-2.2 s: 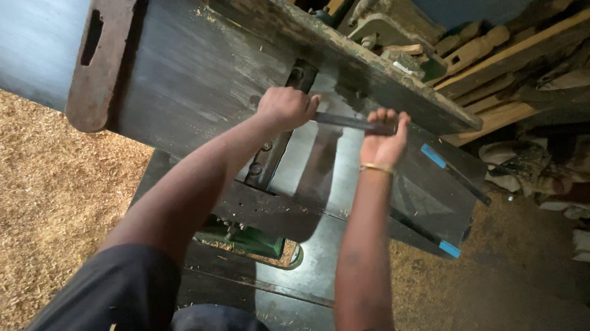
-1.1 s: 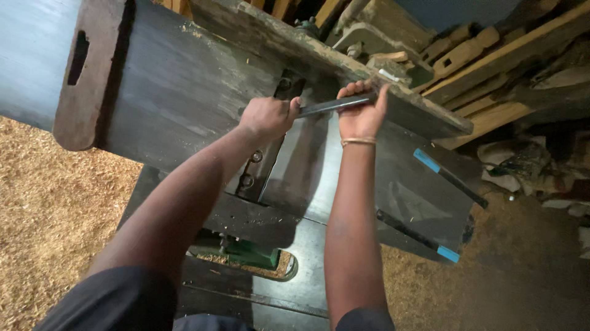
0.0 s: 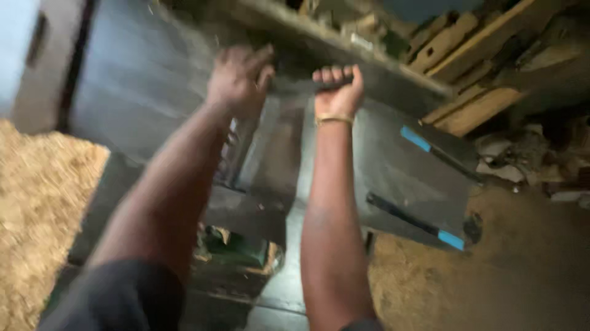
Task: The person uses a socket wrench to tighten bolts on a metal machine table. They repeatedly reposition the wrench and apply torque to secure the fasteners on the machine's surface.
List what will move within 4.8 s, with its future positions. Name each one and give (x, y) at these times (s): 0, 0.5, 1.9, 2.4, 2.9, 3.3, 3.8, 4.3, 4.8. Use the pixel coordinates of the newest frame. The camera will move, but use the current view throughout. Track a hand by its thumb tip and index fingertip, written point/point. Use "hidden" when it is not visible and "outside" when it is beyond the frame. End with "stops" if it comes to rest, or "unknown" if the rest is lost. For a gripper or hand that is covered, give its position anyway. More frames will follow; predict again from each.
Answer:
L-shaped metal socket wrench: (300, 86) (291, 80) (297, 124) (302, 117) (287, 127) (278, 125) (264, 107) (273, 107) (272, 110)
left hand: (272, 69)/(270, 44) (265, 74)/(246, 98) (266, 104)/(264, 90) (272, 99)/(271, 81) (263, 115)/(244, 131) (250, 116)/(233, 139) (239, 109)/(234, 134) (239, 104)/(234, 116) (253, 108)/(233, 90)
right hand: (361, 53)/(349, 68) (357, 36)/(344, 50) (368, 117)/(354, 126) (379, 118)/(362, 124) (363, 108)/(351, 117) (345, 87)/(338, 99) (322, 60)/(312, 69) (319, 64)/(313, 75) (318, 66)/(309, 76)

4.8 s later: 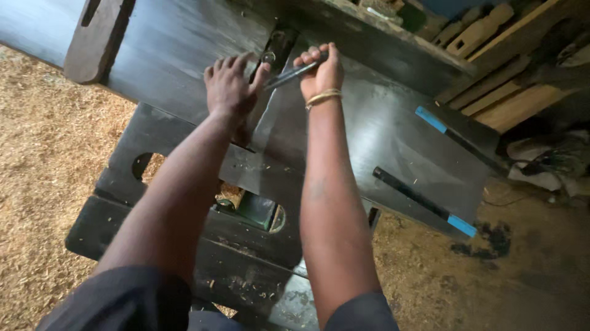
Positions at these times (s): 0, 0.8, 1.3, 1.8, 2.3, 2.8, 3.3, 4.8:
L-shaped metal socket wrench: (286, 77) (286, 87) (284, 89) (286, 89) (255, 79) (322, 198) (316, 192) (316, 192)
dark cylindrical cutter head with bolts: (263, 87) (263, 87) (263, 87) (263, 87) (263, 87) (263, 87) (256, 79) (276, 95)
left hand: (266, 67)/(250, 54) (262, 76)/(252, 53) (262, 77)/(252, 55) (259, 81)/(249, 54) (104, 178)/(104, 147) (183, 199)/(183, 176) (234, 177)/(229, 175) (247, 205)/(244, 213)
right hand: (333, 41)/(324, 50) (338, 64)/(327, 73) (331, 65)/(320, 71) (337, 68)/(324, 74) (260, 85)/(259, 79) (309, 224)/(326, 221) (284, 189)/(300, 177) (276, 163)/(289, 148)

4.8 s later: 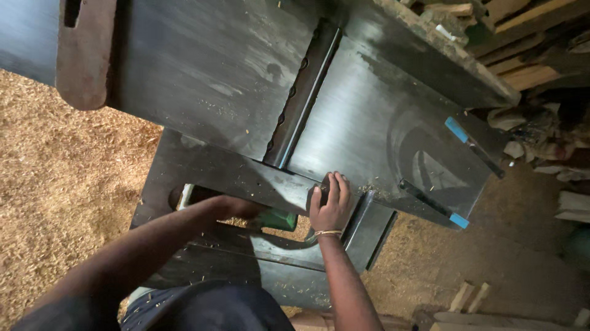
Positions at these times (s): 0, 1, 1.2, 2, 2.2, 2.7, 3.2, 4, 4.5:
L-shaped metal socket wrench: (357, 219) (357, 219) (357, 219) (357, 219) (357, 219) (357, 219) (359, 229) (341, 174) (339, 174)
dark cylindrical cutter head with bolts: (302, 95) (297, 91) (297, 91) (296, 98) (297, 91) (297, 83) (300, 85) (301, 96) (301, 96)
left hand: (270, 207)/(266, 214) (260, 209)/(262, 213) (265, 206)/(267, 210) (268, 202)/(265, 201) (267, 199)/(264, 200) (261, 196)/(266, 183) (262, 211)/(262, 196) (220, 226)/(216, 210) (303, 167)/(303, 151)
right hand: (318, 189)/(331, 174) (316, 191)/(330, 176) (316, 191)/(330, 177) (317, 194)/(331, 180) (317, 193)/(330, 179) (319, 197)/(331, 186) (342, 247)/(354, 243) (338, 161)/(337, 161) (328, 157)/(324, 153)

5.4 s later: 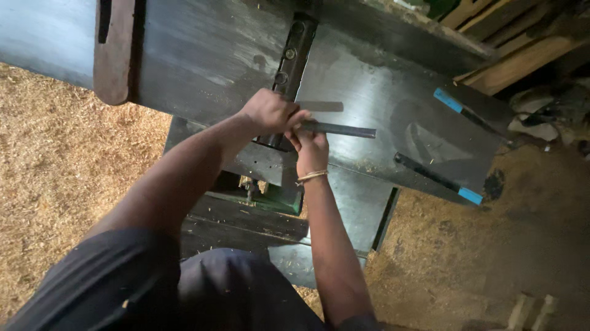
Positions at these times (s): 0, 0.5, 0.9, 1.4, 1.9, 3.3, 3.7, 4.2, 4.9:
L-shaped metal socket wrench: (324, 128) (325, 127) (320, 121) (320, 110) (226, 56) (320, 104) (316, 109) (318, 99) (330, 91)
left hand: (308, 119)/(290, 120) (303, 132)/(283, 120) (301, 129)/(283, 119) (299, 115)/(277, 114) (216, 108)/(211, 112) (270, 101)/(280, 85) (269, 106)/(274, 90) (273, 104)/(276, 87) (309, 95)/(291, 91)
right hand: (301, 127)/(300, 124) (404, 124)/(393, 111) (395, 189)/(387, 168) (385, 127)/(389, 118) (232, 71)/(236, 62) (341, 124)/(345, 107) (335, 124)/(338, 108) (380, 76)/(370, 79) (400, 143)/(393, 131)

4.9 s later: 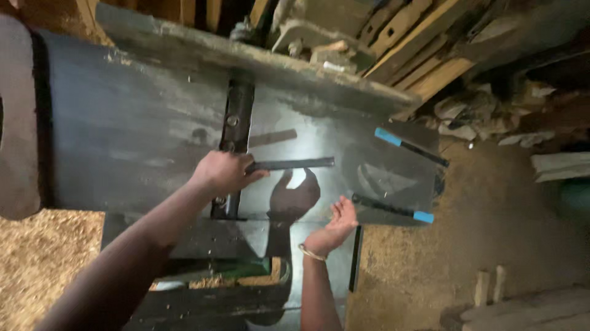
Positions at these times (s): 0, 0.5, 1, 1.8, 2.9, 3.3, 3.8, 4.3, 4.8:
L-shaped metal socket wrench: (284, 164) (286, 159) (273, 146) (256, 119) (254, 253) (239, 231) (234, 229) (253, 224) (261, 203)
left hand: (264, 176)/(244, 169) (265, 168)/(245, 162) (261, 157)/(240, 164) (247, 144)/(233, 153) (210, 302)/(200, 288) (227, 267)/(216, 261) (221, 265)/(215, 263) (227, 263)/(217, 250) (217, 264)/(216, 250)
right hand: (358, 203)/(350, 186) (346, 171)/(345, 168) (340, 126)/(333, 130) (301, 124)/(287, 126) (248, 257)/(246, 260) (232, 231)/(230, 228) (229, 230)/(227, 232) (245, 229)/(247, 230) (258, 214)/(269, 199)

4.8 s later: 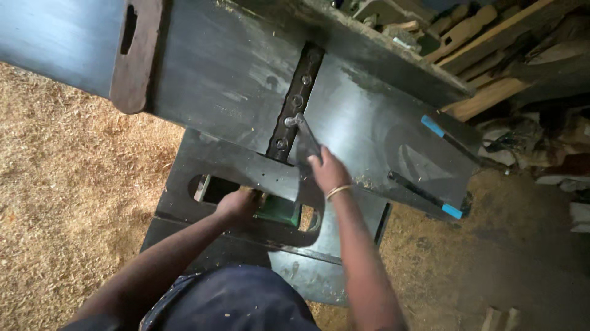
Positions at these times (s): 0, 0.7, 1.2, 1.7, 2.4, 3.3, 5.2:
L-shaped metal socket wrench: (313, 147) (333, 105) (315, 171) (301, 171) (312, 151) (332, 125) (329, 235)
left hand: (256, 202)/(257, 192) (252, 208)/(250, 204) (277, 155)/(269, 152) (265, 176)/(265, 164) (273, 174)/(279, 150) (272, 179)/(278, 155) unknown
right hand: (309, 155)/(319, 146) (350, 98)/(347, 92) (310, 169)/(308, 164) (295, 169)/(297, 161) (309, 160)/(317, 149) (334, 129)/(328, 121) (324, 249)/(328, 240)

